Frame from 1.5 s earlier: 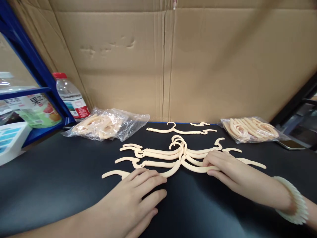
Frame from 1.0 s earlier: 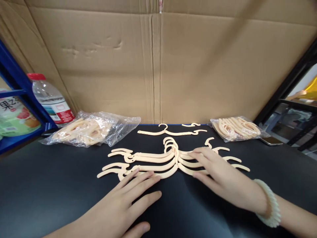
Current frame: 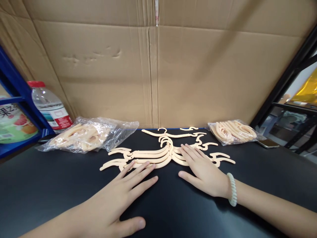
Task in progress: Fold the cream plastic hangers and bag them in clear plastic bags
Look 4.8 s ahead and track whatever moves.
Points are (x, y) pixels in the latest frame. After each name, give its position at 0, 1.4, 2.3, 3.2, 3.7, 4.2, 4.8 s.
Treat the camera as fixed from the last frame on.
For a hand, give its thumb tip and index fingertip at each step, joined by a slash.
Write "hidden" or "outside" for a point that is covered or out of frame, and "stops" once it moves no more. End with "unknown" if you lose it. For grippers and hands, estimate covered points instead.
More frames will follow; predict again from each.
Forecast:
small cream hanger end piece: (190, 129) (190, 129) (190, 129) (188, 129) (182, 125) (135, 158) (130, 158)
left hand: (142, 220)/(159, 179) (122, 173)/(131, 153) (129, 183)/(147, 167) (137, 201)/(150, 199) (138, 195)/(152, 191) (143, 172)/(145, 175) (136, 165)/(133, 172)
right hand: (179, 174)/(178, 150) (211, 165)/(200, 141) (211, 162)/(200, 148) (190, 128)/(188, 130) (181, 126)/(181, 128) (135, 163)/(137, 159) (178, 139)/(179, 139)

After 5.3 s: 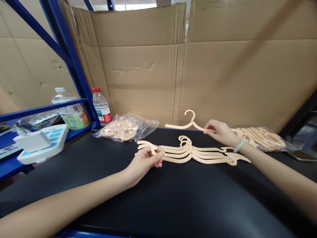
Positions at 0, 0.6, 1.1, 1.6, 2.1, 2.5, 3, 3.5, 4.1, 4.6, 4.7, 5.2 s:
cream plastic folding hanger: (192, 123) (207, 146) (210, 152) (210, 153) (208, 155) (203, 158) (203, 161) (201, 150) (201, 137) (193, 153) (194, 158) (194, 158)
small cream hanger end piece: (151, 147) (149, 141) (153, 143) (154, 144) (154, 144) (152, 144) (148, 145) (147, 146) (144, 150) (148, 163) (147, 162) hidden
left hand: (165, 153)/(161, 155) (159, 148)/(157, 148) (162, 153)/(160, 152) (161, 153)/(160, 153) (161, 154)/(158, 155) (162, 155)/(157, 155) (161, 159)/(154, 157) (161, 157)/(154, 156) (163, 155)/(159, 159) (175, 206)/(188, 200) (173, 201)/(186, 193) (172, 196)/(184, 182)
right hand: (204, 131)/(207, 132) (216, 152)/(218, 153) (219, 155)/(218, 156) (219, 155)/(217, 155) (220, 158)/(217, 158) (216, 160)/(214, 159) (217, 163)/(215, 166) (214, 161)/(216, 161) (213, 157)/(217, 154) (212, 165)/(214, 167) (213, 168)/(215, 170) (209, 164)/(203, 155)

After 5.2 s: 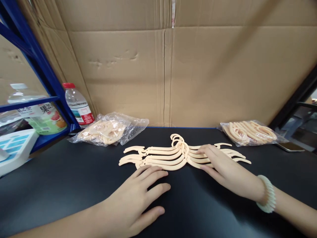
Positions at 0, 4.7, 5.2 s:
cream plastic folding hanger: (184, 157) (179, 142) (179, 141)
stack of cream plastic hangers: (182, 151) (178, 137) (178, 136)
cream plastic folding hanger: (187, 160) (179, 144) (180, 143)
left hand: (162, 210)/(175, 191) (160, 139)/(161, 138) (163, 141)/(161, 134)

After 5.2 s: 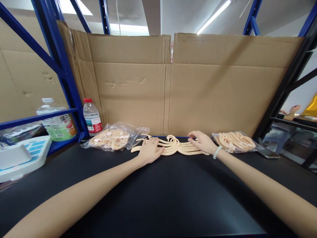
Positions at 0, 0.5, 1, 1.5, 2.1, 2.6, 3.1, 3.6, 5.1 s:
left hand: (163, 148)/(162, 142) (166, 148)/(163, 142) (163, 150)/(161, 142) (161, 153)/(159, 145) (160, 154)/(161, 148) (159, 154)/(162, 152) (164, 161)/(165, 163) (169, 170)/(172, 174) unknown
right hand: (187, 139)/(187, 138) (193, 150)/(191, 144) (193, 151)/(191, 144) (193, 151)/(190, 143) (193, 151)/(190, 143) (194, 151)/(191, 142) (195, 145)/(192, 141) (196, 150)/(193, 145) (198, 150)/(197, 152)

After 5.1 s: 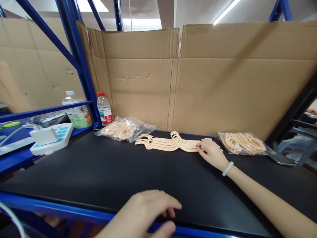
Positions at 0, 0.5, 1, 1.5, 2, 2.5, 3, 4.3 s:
cream plastic folding hanger: (179, 147) (179, 147) (182, 144) (184, 145) (180, 148) (178, 143) (178, 142) (178, 175)
right hand: (199, 148)/(197, 150) (193, 152)/(191, 153) (196, 155)/(197, 158) (195, 158)/(195, 159) (195, 160)/(192, 160) (200, 151)/(201, 150) (198, 151)/(198, 145) (189, 156)/(191, 157)

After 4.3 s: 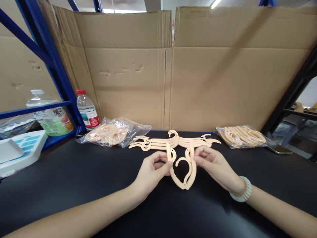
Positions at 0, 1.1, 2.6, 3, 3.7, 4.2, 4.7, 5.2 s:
cream plastic folding hanger: (185, 181) (177, 182) (176, 175) stops
left hand: (175, 161)/(172, 159) (173, 165)/(170, 167) (162, 171)/(171, 169) (161, 169)/(170, 167) (157, 165)/(164, 164) stops
right hand: (195, 157)/(197, 158) (190, 185)/(177, 166) (191, 175)/(179, 167) (191, 174)/(180, 166) (195, 172)/(185, 170) (194, 173)/(182, 170) (194, 174)/(182, 169) (196, 167)/(186, 162)

